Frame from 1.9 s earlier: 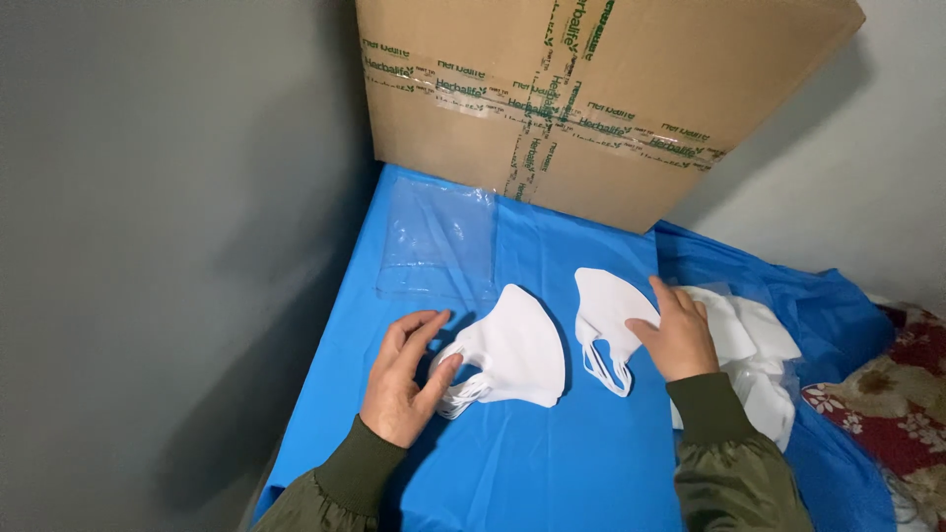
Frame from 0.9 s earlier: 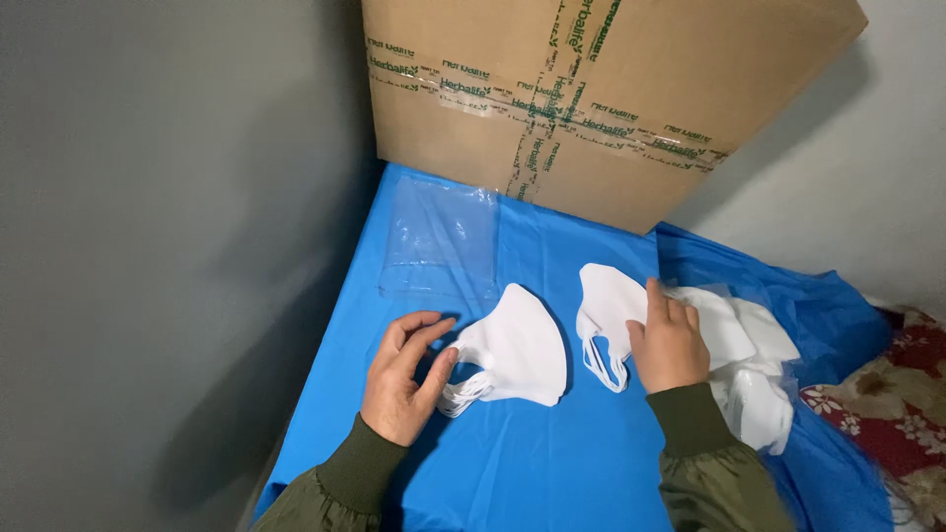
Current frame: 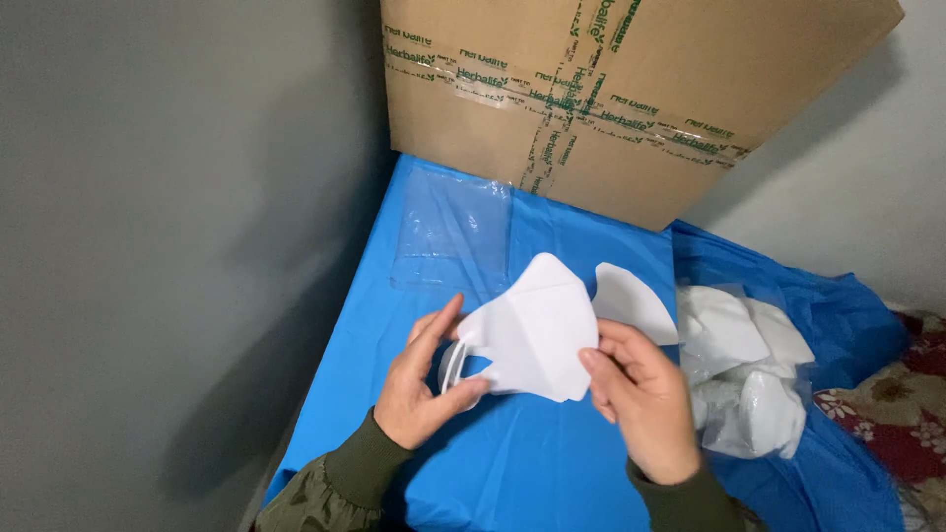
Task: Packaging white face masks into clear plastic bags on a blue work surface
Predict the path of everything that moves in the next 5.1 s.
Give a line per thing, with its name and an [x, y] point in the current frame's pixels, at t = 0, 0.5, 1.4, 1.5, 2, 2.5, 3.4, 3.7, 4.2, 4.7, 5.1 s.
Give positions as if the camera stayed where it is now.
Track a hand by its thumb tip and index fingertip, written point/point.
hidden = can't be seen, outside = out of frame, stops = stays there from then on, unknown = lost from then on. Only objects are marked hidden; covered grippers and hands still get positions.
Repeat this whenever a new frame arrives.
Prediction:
white face mask: [633, 303] [633, 303] [633, 303] [633, 303] [627, 306] [626, 303] [553, 330] [533, 332] [530, 338] [527, 340] hidden
left hand: [484, 385]/[456, 299] [461, 348]/[468, 320] [469, 359]/[475, 324] [476, 362]/[471, 315] [471, 356]/[465, 312] [471, 356]/[467, 316] [476, 396]/[464, 302] [451, 339]/[458, 311] [460, 357]/[474, 320] [459, 356]/[478, 332] [473, 357]/[467, 309]
right hand: [587, 356]/[581, 323] [573, 353]/[576, 316] [574, 357]/[571, 325] [609, 339]/[614, 309] [638, 329]/[669, 284] [639, 328]/[663, 288] [600, 359]/[602, 318] [575, 349]/[581, 305] [568, 353]/[567, 320] [567, 357]/[554, 329] [610, 336]/[613, 305]

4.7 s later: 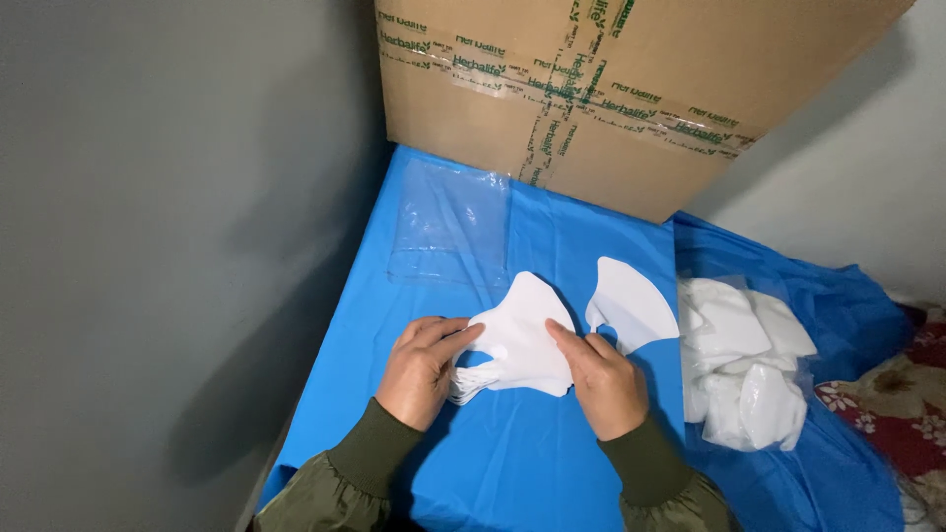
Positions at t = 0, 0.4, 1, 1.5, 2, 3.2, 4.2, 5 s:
stack of white face masks: [525, 340] [531, 338] [531, 338] [531, 338] [531, 338] [533, 334] [547, 422] [523, 416]
white face mask: [634, 303] [634, 303] [631, 301] [626, 307] [546, 325] hidden hidden hidden
left hand: [457, 350]/[476, 326] [471, 352]/[465, 302] [469, 350]/[468, 314] [488, 359]/[475, 296] [466, 327]/[478, 299] [530, 336]/[488, 305] [504, 432]/[521, 339] [525, 430]/[502, 382]
right hand: [567, 351]/[554, 322] [611, 330]/[613, 298] [642, 315]/[676, 278] [657, 331]/[653, 307] [581, 343]/[595, 294] [564, 355]/[557, 327] [553, 431]/[576, 372] [534, 456]/[566, 372]

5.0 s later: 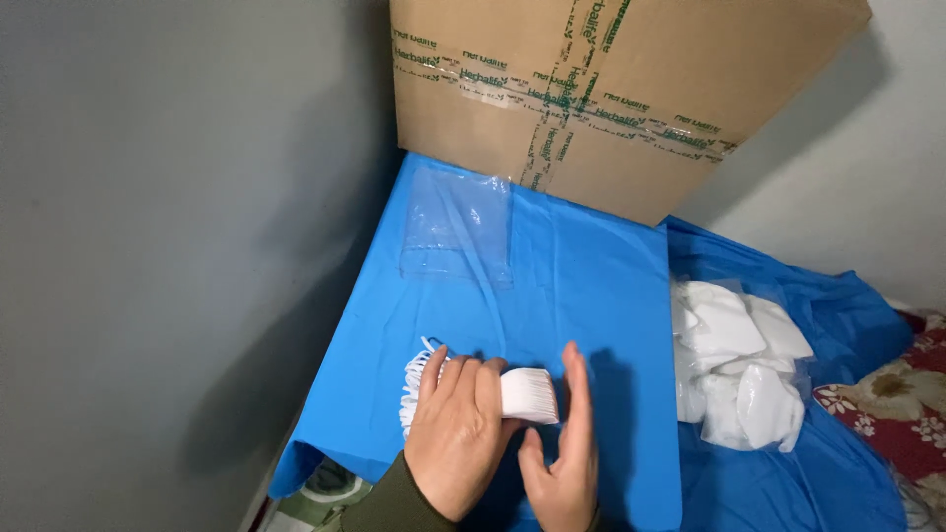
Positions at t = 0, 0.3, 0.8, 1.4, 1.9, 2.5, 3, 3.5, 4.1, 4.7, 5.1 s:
stack of white face masks: [520, 395] [523, 391] [534, 395] [514, 375] [479, 375] [452, 344] [444, 337] [457, 338] [447, 339] [437, 317] [441, 299]
clear plastic bag: [457, 226] [457, 226] [457, 226] [457, 226] [459, 226] [478, 274] [482, 267] [486, 278] [470, 278] [468, 276] [463, 273]
left hand: [523, 412]/[501, 365] [523, 399]/[506, 387] [518, 398]/[510, 385] [432, 419]/[445, 376] [425, 277]/[427, 229] [452, 306]/[454, 298] [454, 291]/[457, 291] [456, 329]/[428, 271] [451, 328]/[442, 307] [423, 337]/[421, 299] [419, 336]/[418, 292]
right hand: [531, 435]/[561, 356] [525, 430]/[560, 358] [520, 424]/[549, 358] [540, 379]/[552, 328] [523, 378]/[533, 329] [505, 362]/[510, 315] [509, 370]/[481, 341] [508, 361]/[494, 338] [510, 396]/[482, 329] [512, 334]/[466, 311] [482, 335]/[446, 308]

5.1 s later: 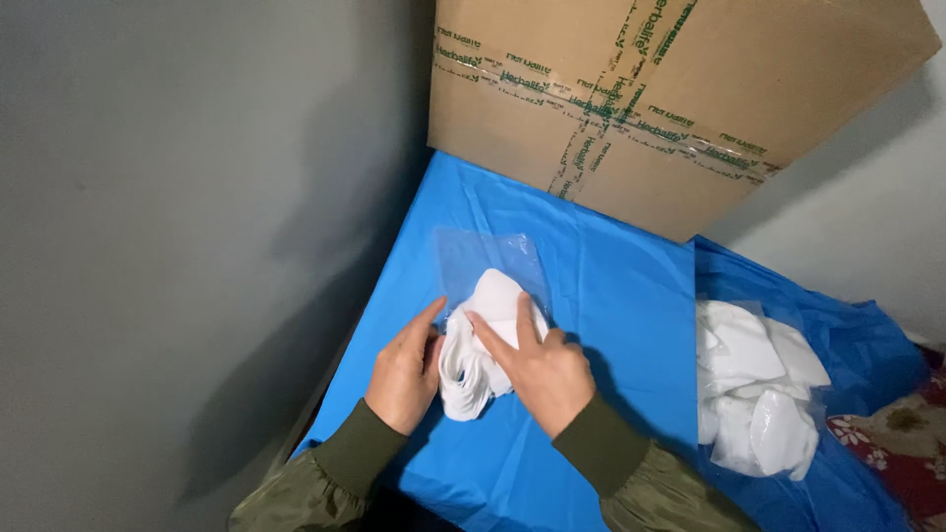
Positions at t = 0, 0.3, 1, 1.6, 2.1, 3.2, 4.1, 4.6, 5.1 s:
stack of white face masks: [495, 318] [479, 286] [472, 272] [485, 290] [490, 291] [483, 301] [487, 305] [486, 308] [484, 314]
clear plastic bag: [491, 281] [472, 275] [466, 279] [484, 290] [487, 291] [483, 301] [487, 305] [486, 309] [484, 314]
left hand: [439, 341]/[441, 297] [440, 349]/[431, 291] [440, 356]/[440, 294] [478, 334]/[472, 314] [484, 328]/[487, 280] [451, 369]/[450, 318] [461, 329]/[449, 313] [447, 338]/[441, 305] [436, 360]/[443, 321]
right hand: [504, 344]/[470, 315] [481, 314]/[447, 279] [473, 305]/[448, 254] [500, 362]/[501, 307] [493, 342]/[485, 312] [484, 369]/[487, 334] [488, 350]/[499, 322] [504, 350]/[499, 330] [443, 442]/[445, 397]

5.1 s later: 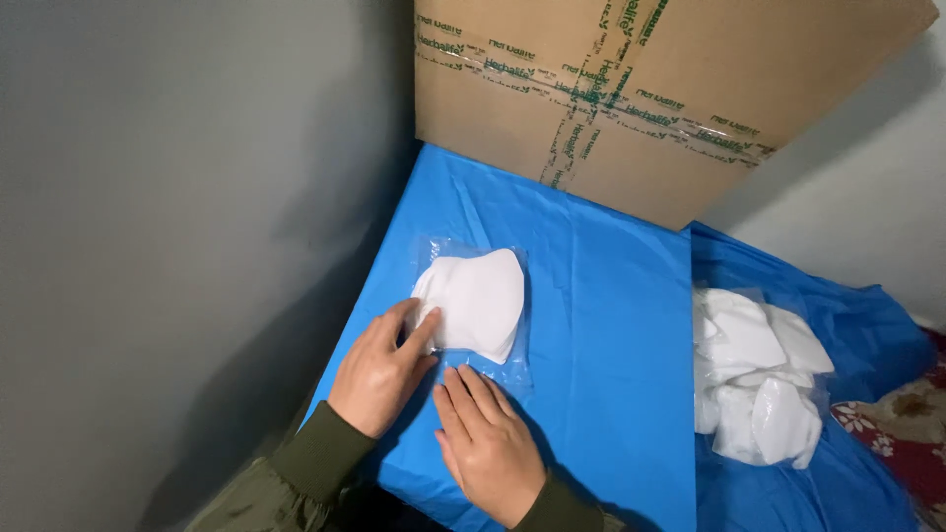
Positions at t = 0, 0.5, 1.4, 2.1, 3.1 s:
stack of white face masks: [473, 303] [481, 307] [485, 308] [489, 307] [824, 396]
clear plastic bag: [471, 303] [480, 307] [483, 307] [488, 305] [824, 396]
left hand: [427, 351]/[431, 312] [446, 353]/[452, 338] [446, 348]/[435, 353] [459, 336]/[425, 288] [534, 435]/[524, 371]
right hand: [434, 432]/[434, 388] [504, 419]/[482, 392] [532, 358]/[527, 362] [528, 343]/[536, 335] [811, 445]/[839, 419]

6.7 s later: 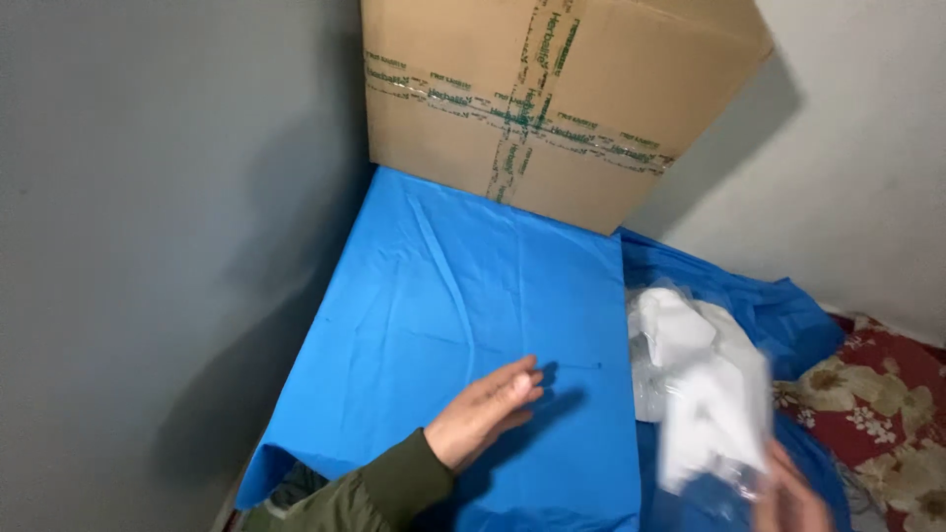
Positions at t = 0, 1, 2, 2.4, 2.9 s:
clear plastic bag: [715, 421] [547, 343] [419, 234] stops
stack of white face masks: [715, 414] [523, 356] [573, 280] stops
white face mask: hidden hidden hidden [589, 287] [524, 332]
left hand: [523, 388]/[534, 365] [511, 319]/[538, 313] [458, 329]/[443, 289] [449, 313]/[446, 282] [476, 345]/[471, 306]
right hand: [734, 461]/[728, 438] [503, 402]/[524, 347] [600, 302]/[619, 280] [612, 293]/[625, 286] [567, 351]/[565, 324]

